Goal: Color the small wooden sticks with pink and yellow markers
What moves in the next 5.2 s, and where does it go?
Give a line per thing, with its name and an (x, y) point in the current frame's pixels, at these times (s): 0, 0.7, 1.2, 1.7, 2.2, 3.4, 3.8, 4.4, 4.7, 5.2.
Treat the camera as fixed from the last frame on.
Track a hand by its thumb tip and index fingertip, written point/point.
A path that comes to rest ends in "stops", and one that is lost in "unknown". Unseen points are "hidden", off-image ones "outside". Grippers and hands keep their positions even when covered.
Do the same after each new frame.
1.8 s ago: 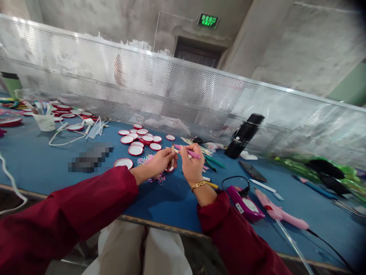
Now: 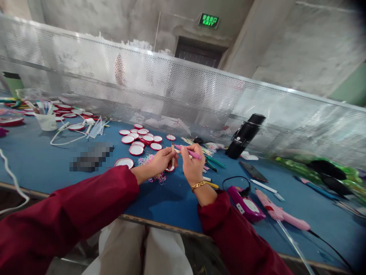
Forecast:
small wooden stick: (173, 153) (174, 153) (172, 150) (173, 148) (166, 142) (167, 144) (167, 144) (165, 144) stops
pink marker: (189, 152) (189, 151) (194, 153) (190, 152) (192, 149) (182, 159) (181, 166) (196, 152) (198, 160) (192, 152)
left hand: (178, 150)/(177, 157) (180, 151)/(177, 159) (178, 150)/(177, 158) (176, 151)/(177, 155) (170, 145)/(171, 149) (171, 147)/(172, 151) (170, 147)/(172, 148) (168, 146)/(170, 143) (168, 149)/(170, 147) (169, 148)/(168, 148)
right hand: (184, 147)/(185, 152) (184, 147)/(185, 152) (189, 145)/(185, 142) (182, 147)/(183, 146) (185, 146)/(185, 142) (178, 159)/(180, 158) (179, 159)/(178, 157) (193, 157)/(192, 158) (194, 164)/(195, 165) (181, 155)/(183, 155)

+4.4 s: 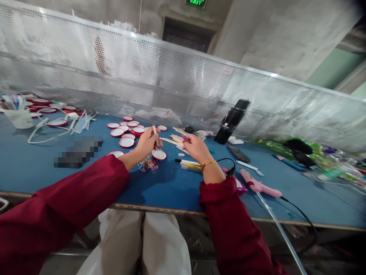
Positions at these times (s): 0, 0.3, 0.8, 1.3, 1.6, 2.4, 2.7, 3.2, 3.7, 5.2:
small wooden stick: (155, 133) (156, 135) (154, 133) (152, 135) (153, 135) (141, 129) (141, 129) (144, 129) (140, 128) (151, 133)
pink marker: (186, 139) (189, 147) (181, 139) (170, 135) (173, 137) (161, 131) (159, 134) (160, 136) (161, 137) hidden
white marker with black end: (189, 162) (189, 162) (189, 162) (189, 162) (189, 162) (189, 162) (189, 162) (189, 162) (189, 162) (174, 144)
black marker cap: (178, 160) (178, 160) (178, 160) hidden hidden hidden hidden hidden hidden (173, 138)
left hand: (158, 135)/(160, 132) (159, 138)/(161, 136) (159, 137)/(159, 137) (158, 132)/(156, 139) (161, 133)/(159, 137) (151, 127)/(151, 129) (151, 127)/(151, 128) (153, 130)/(154, 128) (154, 128)/(152, 129) (163, 136)/(163, 135)
right hand: (183, 144)/(182, 145) (185, 151)/(186, 151) (172, 143)/(174, 143) (159, 132)/(162, 134) (161, 133)/(162, 134) (167, 135)/(164, 129) (166, 136)/(163, 133) (165, 137)/(162, 134) (163, 139)/(162, 138) (175, 148)/(177, 148)

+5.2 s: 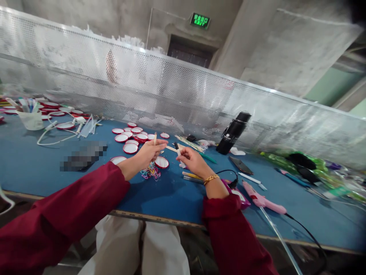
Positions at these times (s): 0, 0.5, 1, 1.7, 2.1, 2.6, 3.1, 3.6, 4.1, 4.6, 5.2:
small wooden stick: (156, 140) (155, 140) (162, 143) (169, 145) (168, 144) (167, 143) (162, 140) (159, 140) (165, 141) (167, 147) (165, 146)
white marker with black end: (179, 153) (176, 149) (189, 156) (188, 154) (202, 149) (186, 153) (187, 161) (192, 164) (190, 142) (177, 151) (178, 154)
black marker cap: (176, 146) (168, 146) (173, 150) (175, 151) hidden hidden hidden hidden hidden hidden hidden
left hand: (167, 144)/(167, 143) (167, 143)/(165, 146) (173, 150)/(172, 154) (175, 151)/(174, 155) (172, 148)/(168, 156) (173, 146)/(170, 151) (166, 143)/(166, 149) (163, 143)/(162, 146) (168, 144)/(171, 146) (172, 147)/(169, 153) (169, 146)/(168, 152)
right hand: (178, 156)/(180, 156) (182, 148)/(181, 146) (177, 150)/(177, 152) (180, 148)/(183, 153) (199, 139)/(200, 149) (173, 149)/(179, 142) (188, 160)/(184, 156) (193, 166)/(190, 163) (193, 136)/(182, 134) (173, 143)/(174, 144) (172, 146)/(173, 147)

